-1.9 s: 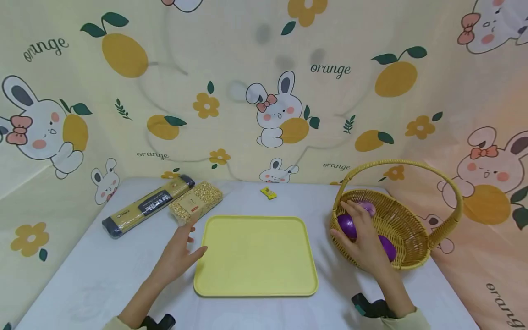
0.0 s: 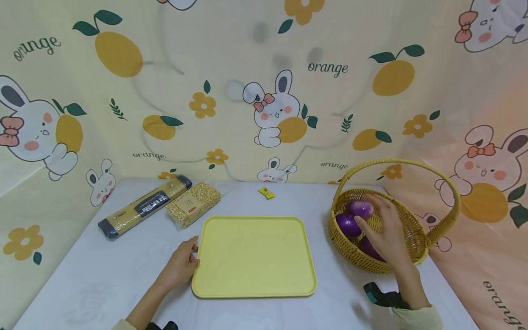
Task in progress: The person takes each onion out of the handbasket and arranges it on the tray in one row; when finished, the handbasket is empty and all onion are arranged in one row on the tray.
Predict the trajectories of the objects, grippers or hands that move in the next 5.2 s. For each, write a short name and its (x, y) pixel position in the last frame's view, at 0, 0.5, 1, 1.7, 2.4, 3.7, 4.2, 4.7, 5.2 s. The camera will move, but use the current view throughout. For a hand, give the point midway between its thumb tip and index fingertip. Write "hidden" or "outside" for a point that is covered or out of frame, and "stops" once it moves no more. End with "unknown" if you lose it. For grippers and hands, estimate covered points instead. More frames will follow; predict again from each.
right hand: (366, 207) (371, 205) (375, 201) (381, 198) (385, 191) (385, 188) (381, 188) (378, 190) (375, 193)

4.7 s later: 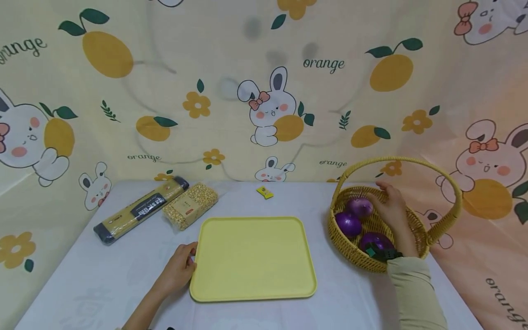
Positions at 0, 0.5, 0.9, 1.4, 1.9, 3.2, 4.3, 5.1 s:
pale purple onion: (360, 207) (360, 207) (360, 207) (360, 207) (360, 206) (367, 201) (367, 191) (365, 195)
right hand: (377, 188) (374, 191) (370, 193) (367, 199) (366, 202) (369, 196) (373, 186) (371, 189)

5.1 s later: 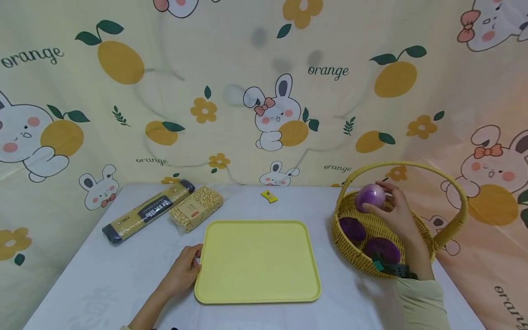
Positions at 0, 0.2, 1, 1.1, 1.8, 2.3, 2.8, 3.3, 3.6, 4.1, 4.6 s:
pale purple onion: (370, 199) (368, 200) (338, 205) (334, 205) (305, 201) (293, 202) (280, 205) (268, 209) (260, 212) (252, 218) (243, 226)
right hand: (376, 193) (373, 195) (344, 201) (339, 201) (309, 197) (296, 198) (284, 201) (270, 206) (261, 211) (253, 218) (243, 226)

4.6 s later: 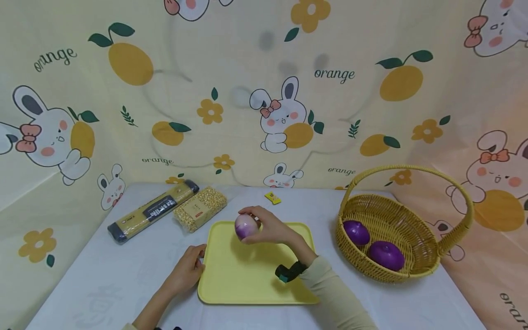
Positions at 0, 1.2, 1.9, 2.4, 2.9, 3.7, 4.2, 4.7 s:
pale purple onion: (247, 226) (230, 240) (226, 242) (219, 249) stops
right hand: (247, 227) (231, 241) (226, 242) (226, 244) (226, 246) (227, 246) (227, 244) (236, 237)

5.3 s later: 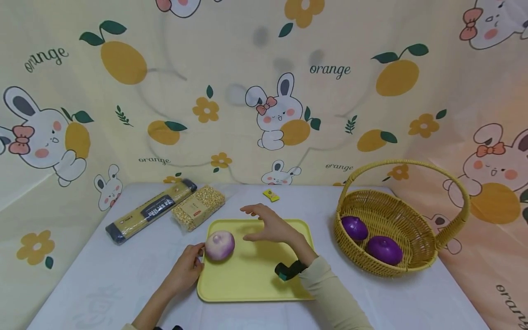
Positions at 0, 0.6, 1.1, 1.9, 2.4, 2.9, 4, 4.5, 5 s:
right hand: (248, 224) (266, 217) (291, 205) (331, 202) (354, 202) (363, 200) (373, 193) (372, 194) (367, 196)

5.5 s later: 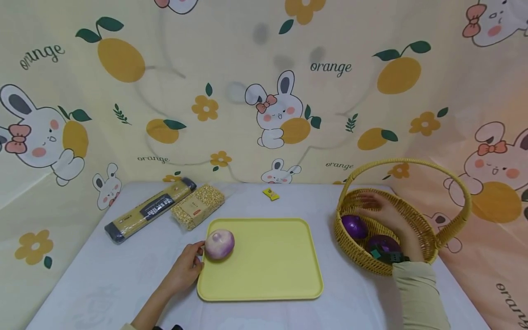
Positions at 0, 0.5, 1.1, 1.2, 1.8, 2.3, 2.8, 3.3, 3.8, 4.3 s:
dark purple onion: (354, 226) (354, 226) (354, 226) (354, 226) (354, 225) (354, 221) (359, 215) (355, 212) (338, 212) (321, 211)
right hand: (362, 203) (359, 209) (356, 216) (356, 218) (356, 222) (358, 217) (362, 210) (360, 209) (343, 209) (326, 209)

